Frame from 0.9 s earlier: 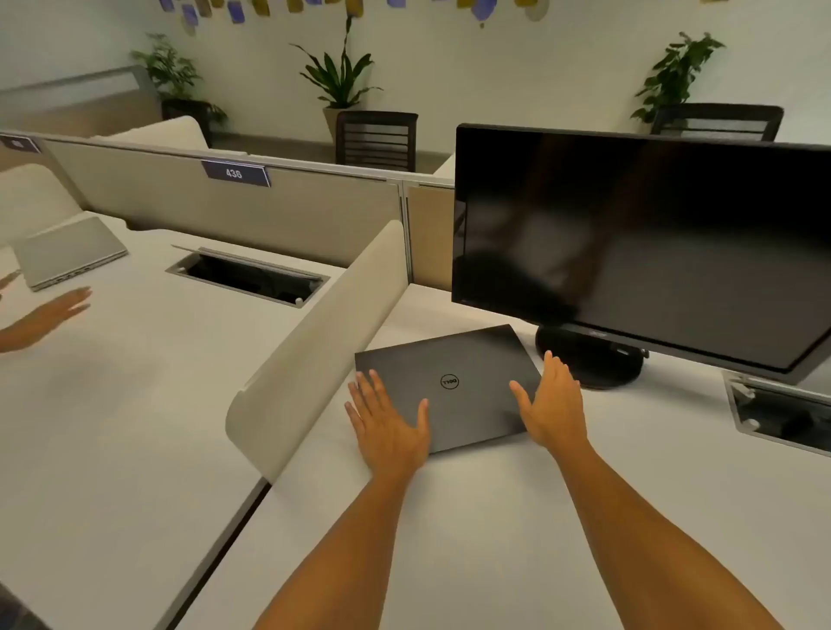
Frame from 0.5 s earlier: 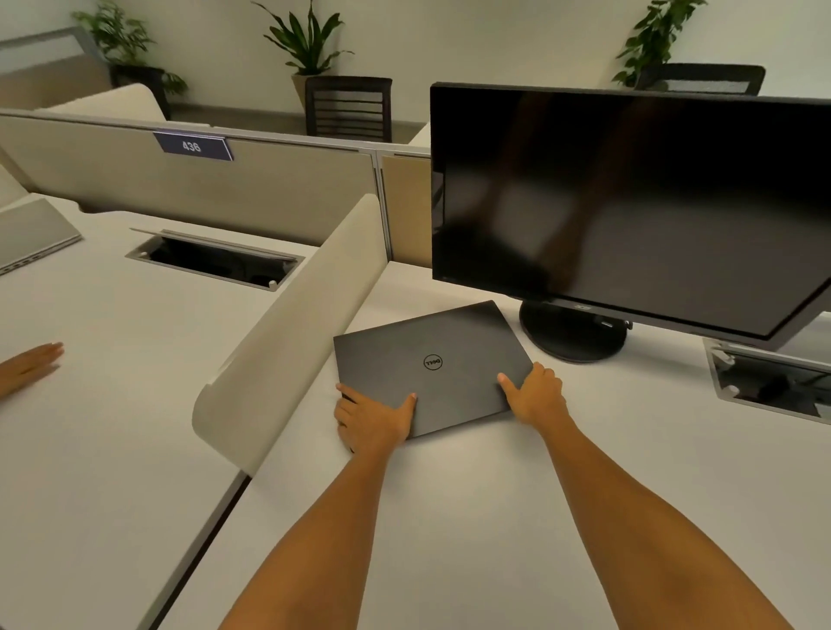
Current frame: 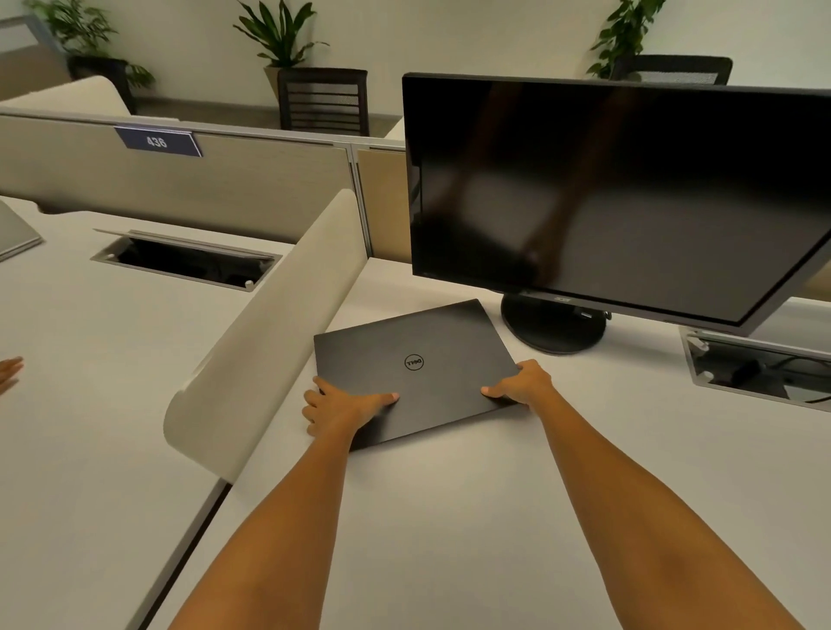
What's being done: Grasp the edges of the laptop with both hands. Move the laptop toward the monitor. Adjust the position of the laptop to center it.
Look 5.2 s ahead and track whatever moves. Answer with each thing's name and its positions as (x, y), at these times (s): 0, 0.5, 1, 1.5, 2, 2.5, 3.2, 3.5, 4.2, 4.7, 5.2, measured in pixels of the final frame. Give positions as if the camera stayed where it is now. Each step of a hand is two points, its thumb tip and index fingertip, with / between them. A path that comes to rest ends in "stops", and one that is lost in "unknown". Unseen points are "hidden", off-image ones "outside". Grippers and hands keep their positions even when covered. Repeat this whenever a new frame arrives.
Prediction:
dark gray Dell laptop: (417, 370) (424, 393) (483, 464) (545, 554) (550, 561) (548, 555) (543, 562) (538, 576) (536, 576) (538, 582) (540, 617)
left hand: (393, 394)/(310, 381) (390, 414)/(314, 397) (425, 517)/(384, 494) (460, 604)/(431, 565) (495, 623)/(447, 483) outside/(484, 516) outside/(480, 517) outside/(478, 522) (515, 579)/(420, 467) (520, 588)/(417, 469) (520, 627)/(416, 496)
right hand: (483, 389)/(521, 371) (495, 428)/(520, 421) (577, 514)/(599, 495) outside/(678, 608) (621, 547)/(670, 496) (596, 520)/(621, 441) (597, 536)/(632, 464) (597, 551)/(641, 482) (602, 586)/(695, 566) (604, 588)/(699, 591) (612, 626)/(707, 624)

